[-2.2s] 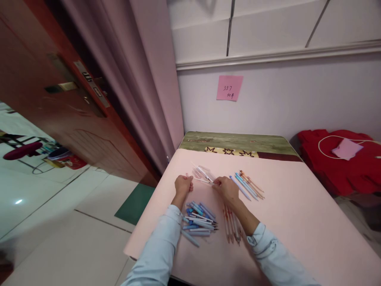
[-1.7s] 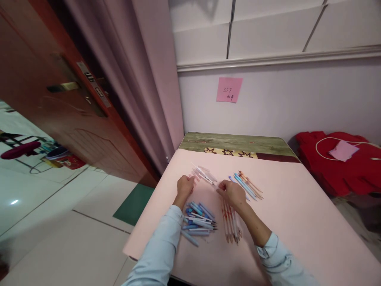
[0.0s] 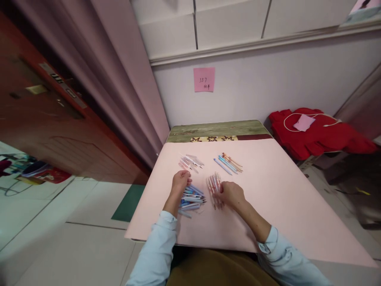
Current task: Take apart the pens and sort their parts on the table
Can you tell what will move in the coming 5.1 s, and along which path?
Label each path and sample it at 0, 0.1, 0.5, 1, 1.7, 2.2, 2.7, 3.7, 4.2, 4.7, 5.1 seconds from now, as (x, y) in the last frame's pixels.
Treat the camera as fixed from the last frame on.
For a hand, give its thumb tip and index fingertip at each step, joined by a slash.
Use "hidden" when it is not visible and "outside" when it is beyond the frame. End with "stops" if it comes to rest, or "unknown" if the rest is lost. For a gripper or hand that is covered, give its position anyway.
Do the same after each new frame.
pale pink pen: (220, 189) (220, 187) (213, 179) (198, 176) (194, 171) (195, 167) (191, 164) (176, 153) hidden hidden hidden
pale pink pen: hidden hidden hidden hidden hidden hidden (221, 192) (221, 192) (221, 192) (221, 188) (205, 172)
left hand: (190, 171)/(189, 172) (191, 171)/(190, 172) (204, 173)/(205, 173) (196, 169)/(199, 169) (193, 165)/(193, 166) (192, 160)/(191, 162) (182, 156)/(180, 159) (180, 151)/(179, 153) (184, 161)/(182, 163) (192, 169)/(192, 170) (209, 173)/(211, 171)
right hand: (217, 193)/(223, 193) (219, 193)/(222, 194) (217, 184)/(220, 189) (200, 176)/(199, 183) (196, 168)/(195, 180) (196, 164)/(197, 173) (202, 165)/(206, 169) (199, 168)/(200, 171) (213, 172)/(214, 176) (221, 188)/(226, 193) (210, 176)/(210, 184)

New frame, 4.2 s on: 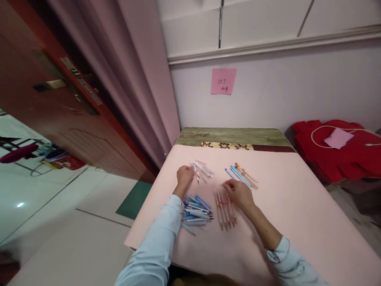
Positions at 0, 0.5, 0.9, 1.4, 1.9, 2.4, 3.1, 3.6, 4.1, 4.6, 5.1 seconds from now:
pale pink pen: (232, 209) (233, 205) (218, 187) (201, 184) (200, 174) (203, 174) (186, 170) (191, 160) hidden hidden hidden
left hand: (193, 167)/(192, 169) (202, 178)/(201, 179) (223, 190)/(224, 187) (205, 180)/(206, 181) (200, 168)/(199, 170) (201, 169)/(200, 170) (185, 165)/(183, 167) (195, 156)/(193, 159) (200, 166)/(197, 169) (218, 201)/(217, 203) (220, 203)/(219, 203)
right hand: (225, 185)/(225, 189) (233, 204)/(238, 211) (224, 194)/(222, 202) (206, 190)/(209, 199) (204, 176)/(205, 181) (206, 175)/(209, 177) (218, 172)/(220, 178) (214, 175)/(214, 176) (216, 175)/(217, 177) (235, 166)/(236, 167) (230, 167)/(231, 169)

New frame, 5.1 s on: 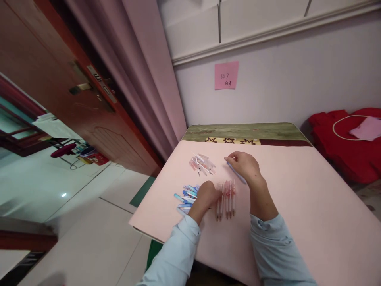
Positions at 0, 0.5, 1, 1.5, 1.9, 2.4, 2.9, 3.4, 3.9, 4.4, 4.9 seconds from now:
pale pink pen: (217, 201) (195, 162) (189, 159) (194, 160) (196, 158) (196, 161) (196, 161) (188, 158) (195, 152) hidden hidden
left hand: (218, 195)/(217, 195) (195, 158)/(194, 162) (192, 157)/(194, 158) (195, 155)/(194, 157) (195, 154)/(195, 155) (194, 157)/(193, 158) (194, 156)/(194, 157) (187, 152)/(185, 154) (196, 147)/(196, 148) (201, 157)/(201, 160) (199, 170)/(190, 160)
right hand: (227, 158)/(230, 160) (199, 170)/(201, 176) (195, 168)/(198, 174) (197, 166)/(202, 165) (199, 164)/(204, 165) (201, 166)/(206, 167) (201, 163)/(204, 170) (214, 164)/(216, 169) (212, 169)/(213, 168) (212, 169)/(213, 168) (210, 176)/(215, 164)

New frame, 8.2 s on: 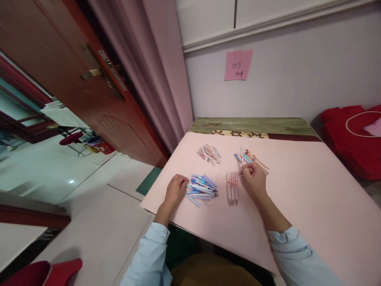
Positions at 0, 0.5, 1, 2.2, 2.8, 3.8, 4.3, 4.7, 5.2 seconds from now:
pale pink pen: (242, 160) (219, 156) (218, 153) (217, 150) (216, 151) (201, 146) (207, 156) hidden hidden
left hand: (185, 182)/(189, 183) (205, 153)/(207, 154) (218, 144)/(219, 143) (217, 140)/(214, 143) (213, 143)/(212, 145) (201, 141)/(200, 143) (206, 147)/(201, 149) (206, 152)/(203, 151) (206, 158)/(206, 159)
right hand: (243, 167)/(243, 170) (220, 155)/(220, 159) (221, 149)/(219, 159) (224, 147)/(221, 157) (221, 150)/(222, 156) (225, 154)/(222, 151) (225, 156)/(220, 153) (223, 155)/(221, 154) (224, 152)/(223, 157)

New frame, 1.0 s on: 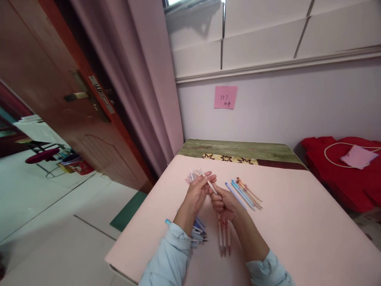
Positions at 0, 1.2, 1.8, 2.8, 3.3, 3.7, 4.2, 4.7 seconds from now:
pale pink pen: (210, 184) (209, 180) (207, 181) (192, 174) (198, 185) hidden hidden hidden
left hand: (209, 177)/(210, 174) (208, 170)/(206, 172) (205, 173)/(203, 174) (192, 169)/(191, 171) (197, 176)/(192, 178) (197, 182)/(194, 180) (197, 189)/(197, 190) (200, 188)/(201, 189)
right hand: (212, 182)/(211, 193) (216, 179)/(212, 190) (213, 183)/(214, 188) (217, 185)/(215, 181) (217, 187)/(212, 182) (216, 186)/(213, 185) (216, 183)/(216, 189) (221, 186)/(219, 189)

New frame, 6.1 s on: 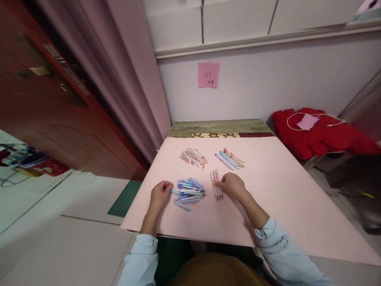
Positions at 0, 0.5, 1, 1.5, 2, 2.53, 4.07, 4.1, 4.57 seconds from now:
pale pink pen: (219, 185) (212, 178) (204, 169) (196, 160) (195, 155) (193, 156) (175, 163) (175, 163) hidden
left hand: (173, 186)/(172, 187) (192, 170)/(194, 171) (201, 161)/(204, 164) (192, 156)/(194, 159) (190, 151)/(192, 155) (190, 152)/(192, 156) (179, 163)/(177, 168) (179, 163)/(177, 168) (183, 164)/(179, 166)
right hand: (215, 183)/(223, 188) (208, 171)/(211, 175) (203, 166)/(200, 175) (199, 157)/(197, 172) (193, 158)/(198, 162) (197, 156)/(197, 166) (193, 168)/(192, 169) (193, 167)/(192, 169) (190, 165)/(192, 163)

